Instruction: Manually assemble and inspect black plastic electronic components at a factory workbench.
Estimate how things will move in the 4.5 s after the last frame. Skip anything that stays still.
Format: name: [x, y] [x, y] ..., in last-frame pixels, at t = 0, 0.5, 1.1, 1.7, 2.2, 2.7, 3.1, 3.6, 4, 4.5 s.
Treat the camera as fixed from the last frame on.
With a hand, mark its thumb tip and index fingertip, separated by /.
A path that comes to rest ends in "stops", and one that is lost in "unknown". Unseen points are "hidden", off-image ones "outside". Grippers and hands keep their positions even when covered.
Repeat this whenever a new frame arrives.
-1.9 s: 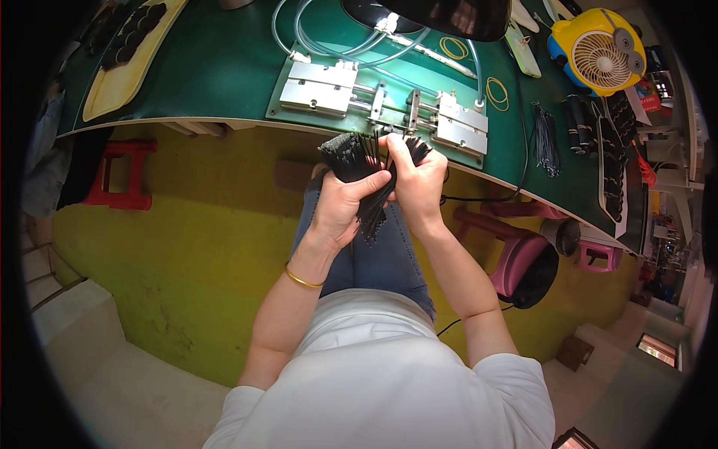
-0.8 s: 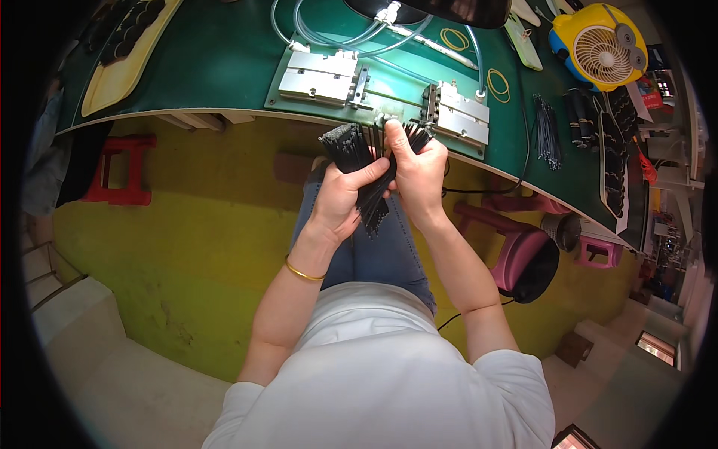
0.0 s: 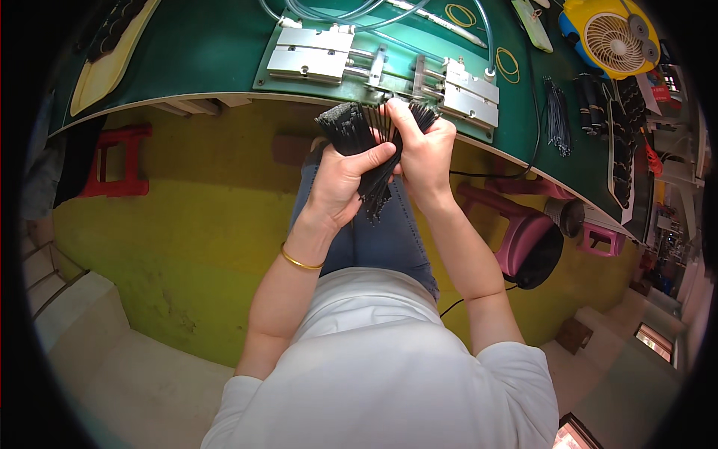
bundle of thin black wires: [367, 152] [366, 152] [365, 148] [367, 148] [368, 148] [369, 151] [369, 150] [369, 151] [366, 154] [374, 184]
left hand: [390, 145]/[387, 142] [391, 141]/[387, 140] [392, 141]/[386, 139] [391, 139]/[386, 138] [391, 139]/[387, 138] [393, 144]/[385, 144] [394, 139]/[387, 142] [394, 141]/[390, 145] [387, 141]/[390, 134] [394, 180]/[397, 168]
right hand: [393, 102]/[380, 117] [389, 106]/[376, 123] [396, 100]/[381, 114] [395, 99]/[383, 115] [395, 103]/[382, 121] [393, 103]/[381, 116] [393, 105]/[380, 119] [393, 104]/[382, 115] [396, 97]/[385, 126] [405, 141]/[393, 152]

